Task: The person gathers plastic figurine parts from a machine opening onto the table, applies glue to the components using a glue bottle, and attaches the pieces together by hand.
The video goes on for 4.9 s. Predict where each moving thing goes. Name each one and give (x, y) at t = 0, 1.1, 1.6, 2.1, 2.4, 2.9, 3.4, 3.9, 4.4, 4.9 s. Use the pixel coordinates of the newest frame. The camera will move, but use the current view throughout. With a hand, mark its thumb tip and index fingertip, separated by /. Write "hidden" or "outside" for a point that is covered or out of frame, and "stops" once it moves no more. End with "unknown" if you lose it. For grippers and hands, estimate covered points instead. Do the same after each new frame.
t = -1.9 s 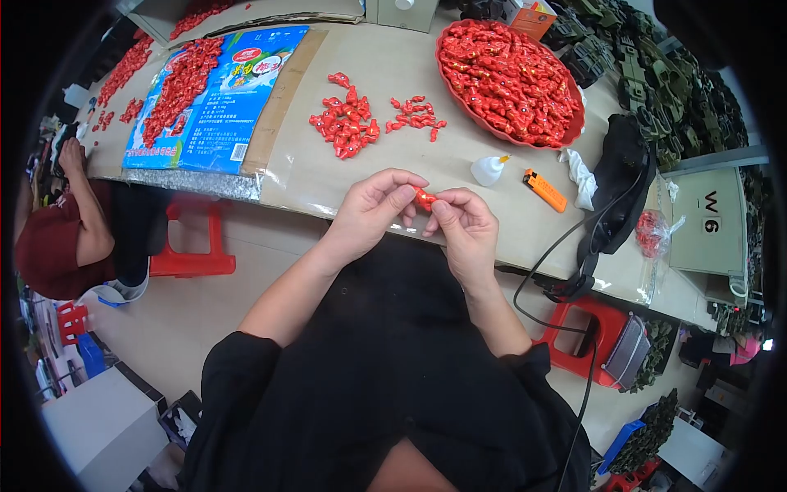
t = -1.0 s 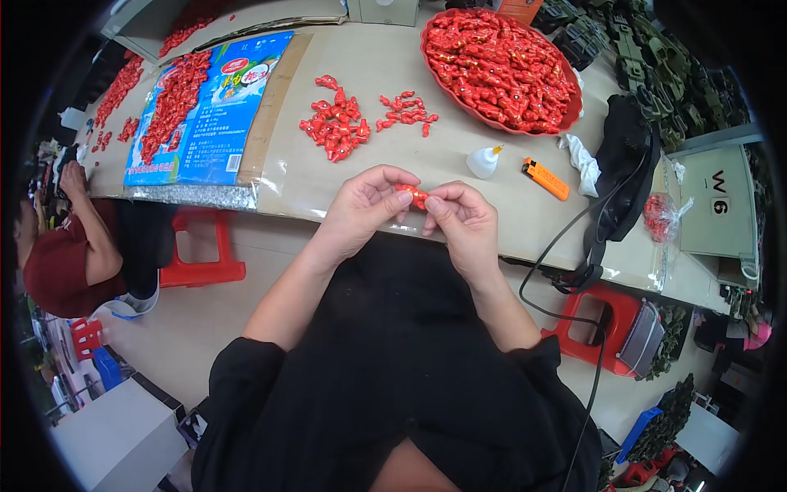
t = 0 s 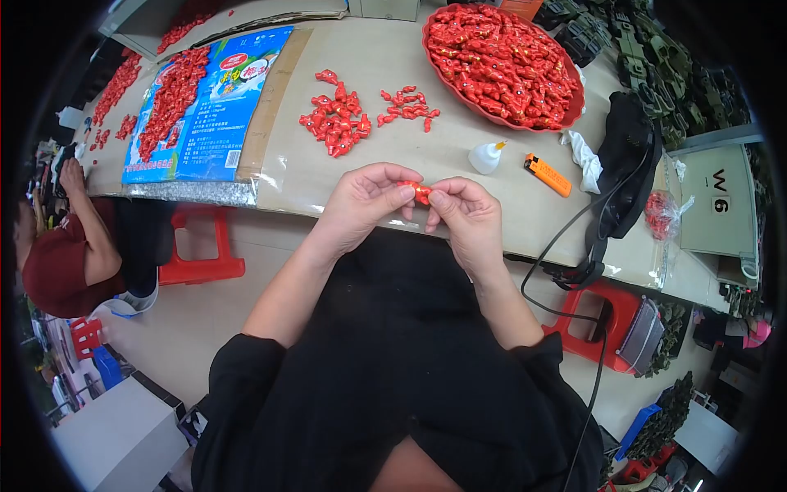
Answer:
left hand: (410, 193)/(417, 181) (421, 188)/(434, 188) (421, 190)/(432, 189) (422, 192)/(432, 188) (423, 192)/(433, 188) (420, 188)/(434, 184) stops

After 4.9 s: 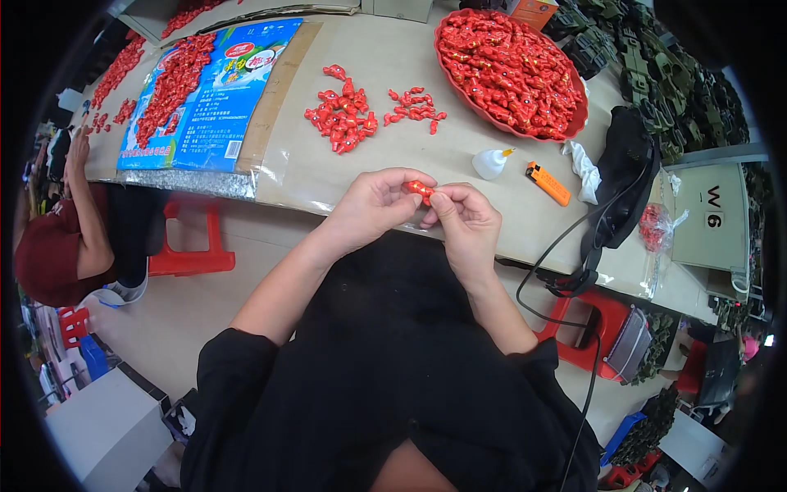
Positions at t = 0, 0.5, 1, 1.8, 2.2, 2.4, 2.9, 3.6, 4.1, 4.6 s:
left hand: (423, 198)/(436, 185) (421, 197)/(435, 188) (424, 196)/(437, 188) (424, 197)/(437, 186) (417, 196)/(431, 173) (415, 197)/(430, 170) (412, 183)/(425, 184) (416, 178)/(429, 184) (416, 181)/(430, 183) (412, 183)/(425, 178)

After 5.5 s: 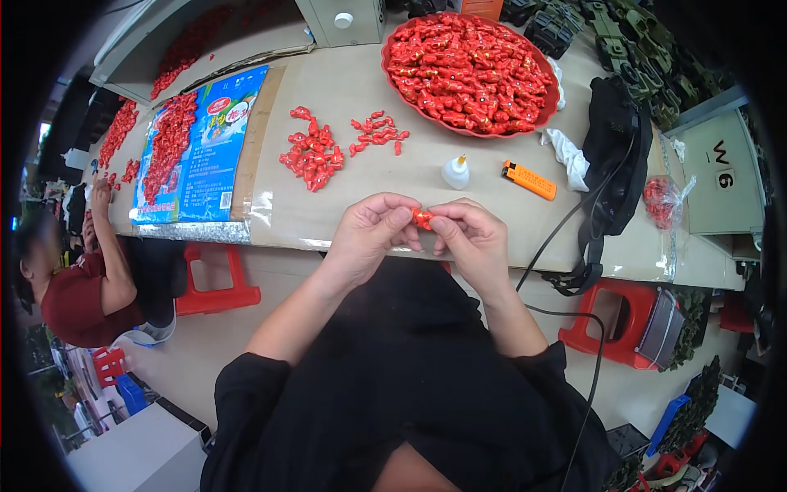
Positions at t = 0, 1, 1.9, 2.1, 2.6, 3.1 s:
red plastic figurine body: hidden hidden hidden (308, 184) (311, 197) (374, 178)
left hand: (404, 211)/(418, 206) (401, 199)/(414, 197) (314, 163)/(308, 150) (323, 193)/(307, 177) (319, 210)/(310, 194) (383, 194)/(375, 167)
right hand: (437, 220)/(430, 213) (445, 214)/(437, 211) (462, 189)/(486, 165) (441, 181)/(461, 157) (447, 186)/(450, 161) (470, 170)/(470, 155)

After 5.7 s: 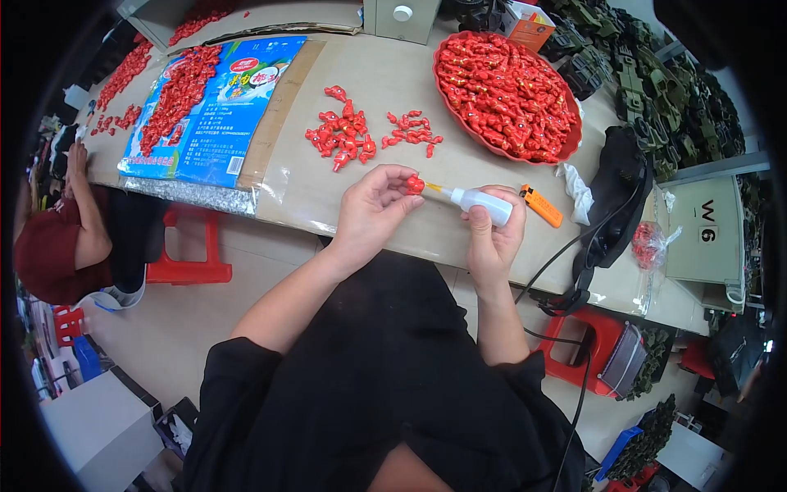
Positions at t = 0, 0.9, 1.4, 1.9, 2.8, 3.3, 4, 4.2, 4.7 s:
white glue bottle with yellow nozzle: (483, 205) (484, 206) (492, 194) (474, 196) (471, 196) (469, 199) (479, 204) (505, 190) (489, 191)
red plastic figurine body: hidden (413, 182) (403, 184) (398, 188) (397, 187) (395, 186) (399, 188) (396, 186) (385, 179)
right hand: (475, 206)/(486, 193) (479, 206)/(488, 194) (504, 193)/(496, 180) (474, 194)/(476, 183) (469, 193)/(476, 182) (466, 197)/(473, 188) (469, 203)/(483, 191) (489, 191)/(507, 173) (459, 211)/(481, 194)

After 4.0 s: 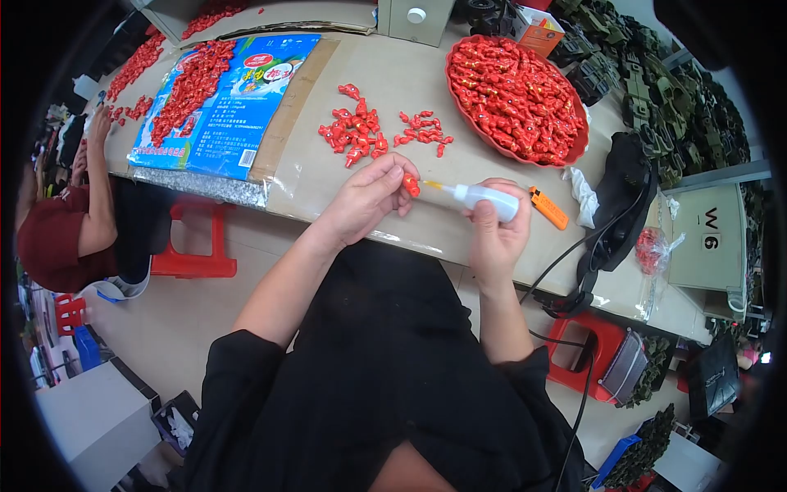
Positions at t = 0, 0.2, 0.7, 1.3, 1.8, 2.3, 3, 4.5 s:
white glue bottle with yellow nozzle: (488, 202) (514, 189) (498, 192) stops
red plastic figurine body: (411, 184) (408, 183) (397, 175) (396, 185) (429, 216) stops
small red plastic figurine limb: (440, 150) (440, 150) (440, 150) (428, 186) (454, 215) (448, 219) (440, 224) (440, 225)
left hand: (399, 166)/(414, 176) (396, 165)/(411, 174) (384, 161)/(397, 166) (382, 167)/(398, 175) (418, 196)/(431, 206) (418, 199)/(431, 207) (419, 202)/(433, 211) (419, 206)/(432, 208)
right hand: (479, 201)/(493, 190) (498, 190)/(516, 174) (468, 209)/(491, 192) (431, 192)/(437, 189) (462, 222)/(461, 210) (458, 225)/(458, 212) (448, 232)/(449, 228) (447, 227)/(444, 222)

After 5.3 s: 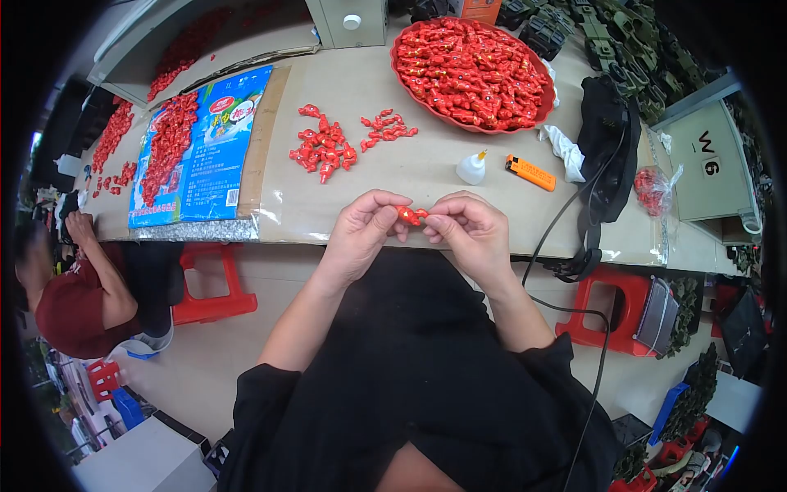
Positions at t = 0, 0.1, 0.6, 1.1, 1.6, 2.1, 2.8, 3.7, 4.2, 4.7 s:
left hand: (390, 208)/(405, 203) (391, 208)/(406, 204) (395, 210)/(410, 206) (397, 207)/(411, 198) (405, 213)/(416, 191) (407, 213)/(418, 194) stops

